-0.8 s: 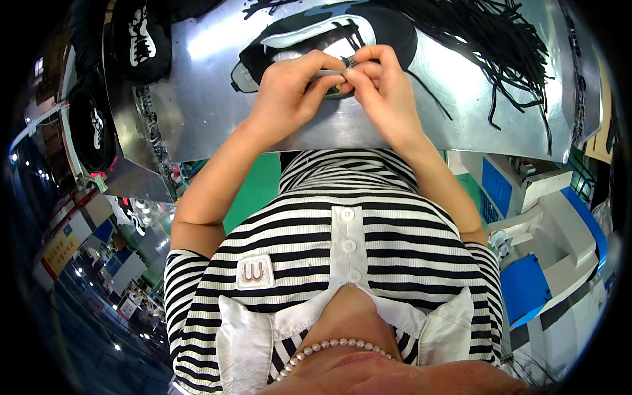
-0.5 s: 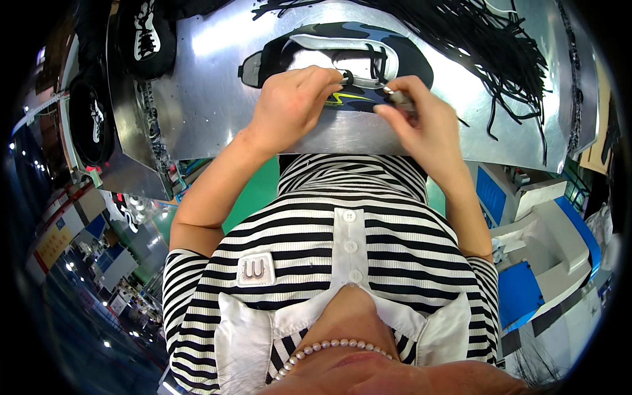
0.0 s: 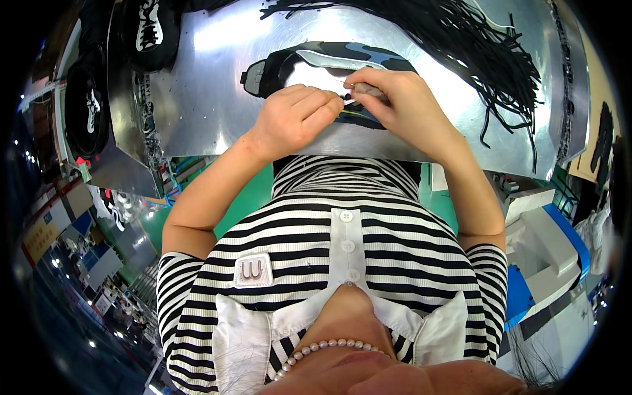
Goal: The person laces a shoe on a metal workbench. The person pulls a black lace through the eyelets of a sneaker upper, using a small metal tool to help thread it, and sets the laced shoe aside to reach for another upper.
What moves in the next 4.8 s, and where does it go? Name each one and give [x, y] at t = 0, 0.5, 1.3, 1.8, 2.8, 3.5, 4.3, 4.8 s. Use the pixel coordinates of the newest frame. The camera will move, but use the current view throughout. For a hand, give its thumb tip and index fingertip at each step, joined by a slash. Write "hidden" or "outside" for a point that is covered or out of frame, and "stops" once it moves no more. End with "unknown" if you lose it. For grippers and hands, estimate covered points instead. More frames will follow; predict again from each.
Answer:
black and blue sneaker upper: [331, 75] [339, 72] [342, 107] [338, 102] [350, 93] [357, 84] [366, 71] [377, 61]
black shoelace: [349, 97] [355, 82] [362, 110] [362, 110] [364, 110] [379, 96] [395, 68] [397, 55]
small metal lacing hook tool: [367, 90] [361, 97] [375, 90] [394, 89] hidden hidden [419, 34] [407, 88]
left hand: [330, 112]/[336, 104] [338, 115]/[345, 108] [339, 76]/[339, 56] [349, 93]/[335, 64] [353, 74]/[357, 55] [351, 88]/[360, 59] [353, 92]/[360, 74] [375, 68]/[375, 55]
right hand: [356, 96]/[352, 84] [366, 97]/[355, 83] [364, 88]/[361, 66] [377, 94]/[384, 73] [357, 84]/[371, 68] [390, 66]/[391, 60] [407, 20]/[405, 20] [394, 91]/[404, 83]

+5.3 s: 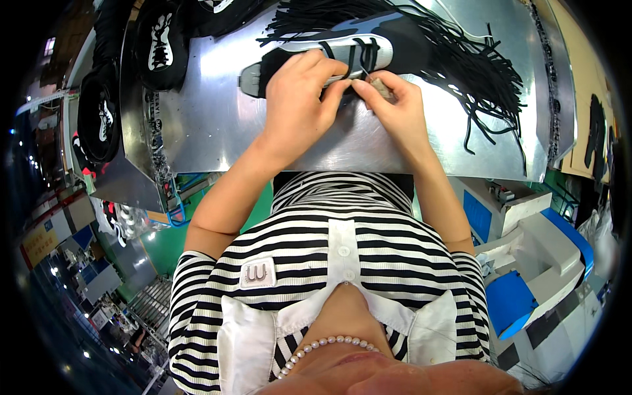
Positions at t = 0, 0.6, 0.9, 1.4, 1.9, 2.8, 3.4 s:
black and blue sneaker upper: [341, 57] [328, 84] stops
black shoelace: [363, 57] [344, 80] [350, 72] [356, 73] [353, 76] [347, 99] [343, 98]
small metal lacing hook tool: [379, 88] [378, 66] [377, 62] [381, 69] [372, 110] [391, 122] [364, 83]
left hand: [346, 83]/[341, 73] [331, 93]/[329, 82] [334, 96]/[331, 85] [342, 101]/[330, 85] [343, 99]/[329, 89] [333, 111]/[330, 106] [338, 112]/[338, 106]
right hand: [355, 86]/[359, 87] [355, 75]/[353, 66] [357, 65]/[353, 56] [377, 69]/[379, 59] [364, 110]/[368, 106] [377, 126]/[386, 121] [349, 96]/[350, 82]

